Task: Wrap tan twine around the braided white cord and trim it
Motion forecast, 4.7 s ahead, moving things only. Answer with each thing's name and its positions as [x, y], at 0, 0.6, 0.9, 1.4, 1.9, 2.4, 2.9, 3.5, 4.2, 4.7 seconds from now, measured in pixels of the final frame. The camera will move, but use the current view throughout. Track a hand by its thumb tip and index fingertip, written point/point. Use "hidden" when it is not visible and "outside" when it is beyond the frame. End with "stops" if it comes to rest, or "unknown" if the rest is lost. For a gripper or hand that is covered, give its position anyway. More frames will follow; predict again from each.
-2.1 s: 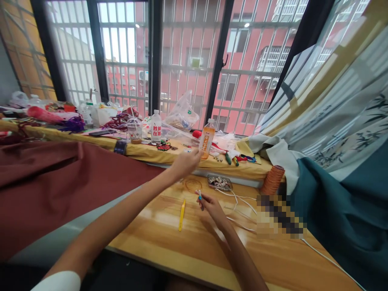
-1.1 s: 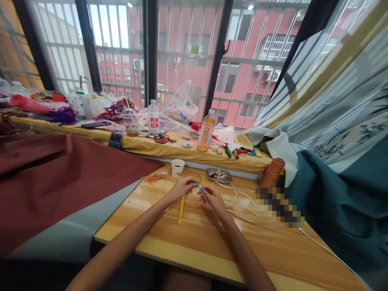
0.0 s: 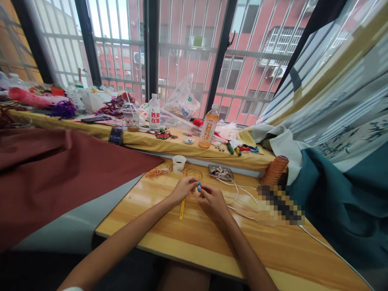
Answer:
short braided white cord with tan twine: [198, 189] [197, 186] [199, 186] [200, 187] [199, 184] [195, 188] [204, 182] [197, 187] [201, 189] [197, 187]
left hand: [201, 182]/[200, 185] [200, 182]/[201, 183] [201, 181]/[201, 182] [203, 181]/[203, 182] [199, 178]/[200, 180] [194, 181]/[195, 184] [198, 192]/[201, 191] [195, 181]/[198, 183] [196, 192]/[198, 192] [196, 186]/[199, 189]
right hand: [199, 188]/[196, 189] [202, 187]/[197, 186] [203, 187]/[199, 185] [203, 189]/[197, 187] [201, 187]/[197, 191] [197, 192]/[194, 196] [207, 183]/[204, 185] [201, 190]/[196, 188] stops

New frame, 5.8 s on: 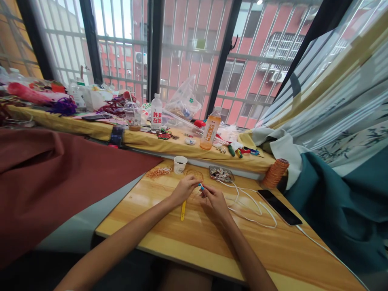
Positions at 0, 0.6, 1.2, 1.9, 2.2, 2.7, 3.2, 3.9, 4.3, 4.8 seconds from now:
short braided white cord with tan twine: [201, 188] [201, 186] [199, 187] [201, 186] [201, 186] [202, 185] [212, 181] [200, 188] [201, 186] [201, 191]
left hand: [199, 184]/[204, 183] [201, 184]/[201, 183] [201, 185]/[201, 184] [200, 184]/[202, 184] [199, 185]/[201, 184] [193, 184]/[196, 183] [179, 164]/[183, 164] [199, 183]/[201, 183] stops
right hand: [202, 188]/[198, 186] [202, 188]/[199, 185] [201, 188]/[198, 187] [202, 188]/[199, 189] [202, 189]/[200, 188] [205, 188]/[202, 182] [214, 183]/[212, 177] [200, 189]/[197, 186] [202, 187]/[199, 186] [200, 190]/[197, 189]

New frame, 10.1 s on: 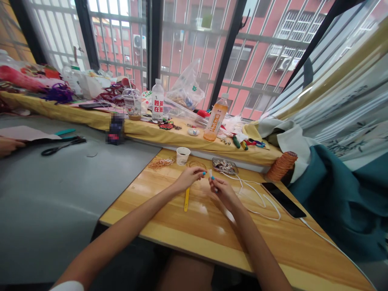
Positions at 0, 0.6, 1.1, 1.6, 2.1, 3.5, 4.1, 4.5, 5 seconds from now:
short braided white cord with tan twine: [211, 175] [209, 182] [203, 179] [208, 175] [208, 176] [205, 182] [207, 177] [205, 182] [199, 182]
left hand: [206, 174]/[207, 174] [205, 180]/[209, 182] [205, 172]/[205, 176] [206, 176]/[207, 178] [204, 185]/[207, 186] [201, 183]/[203, 183] [204, 184]/[205, 185] [201, 183]/[204, 183] [197, 179]/[202, 183]
right hand: [213, 179]/[211, 183] [209, 182]/[207, 187] [206, 182]/[204, 187] [209, 178]/[207, 184] [210, 179]/[207, 180] [208, 187]/[202, 188] [211, 180]/[206, 182] [207, 184]/[202, 185] [204, 184]/[199, 185]

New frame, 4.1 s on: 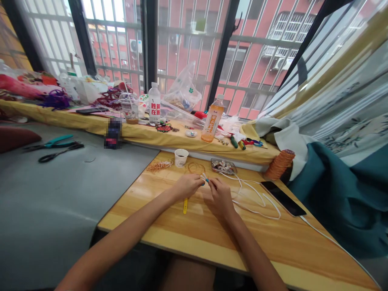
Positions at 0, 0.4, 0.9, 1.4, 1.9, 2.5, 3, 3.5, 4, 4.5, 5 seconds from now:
short braided white cord with tan twine: [206, 178] [203, 183] [197, 183] [204, 178] [204, 182] [203, 182] [202, 181] [203, 184] [206, 184] [204, 180] [201, 183]
left hand: [202, 186]/[204, 186] [200, 185]/[202, 184] [196, 180]/[201, 184] [201, 180]/[204, 174] [201, 180]/[203, 178] [200, 180]/[200, 180] [198, 176]/[205, 176] [204, 185]/[208, 176] [201, 189]/[202, 188] [199, 184]/[202, 187] [197, 180]/[199, 182]
right hand: [210, 181]/[205, 183] [206, 185]/[201, 186] [203, 186]/[197, 186] [207, 182]/[202, 182] [205, 183]/[201, 185] [205, 183]/[202, 186] [205, 184]/[202, 185] [206, 187]/[205, 193] [208, 183]/[203, 186] [208, 183]/[202, 182] [204, 189]/[198, 188]

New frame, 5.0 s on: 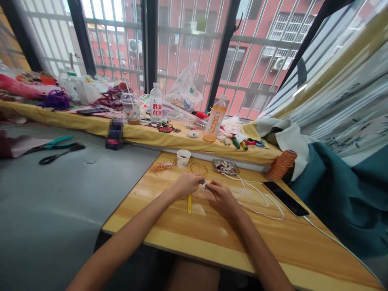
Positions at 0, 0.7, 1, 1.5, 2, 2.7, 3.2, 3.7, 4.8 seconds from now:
right hand: [208, 190]/[202, 189] [210, 183]/[206, 184] [208, 187]/[203, 189] [206, 186]/[202, 189] [210, 189]/[205, 190] [285, 204]/[295, 195] [286, 202]/[292, 195] unknown

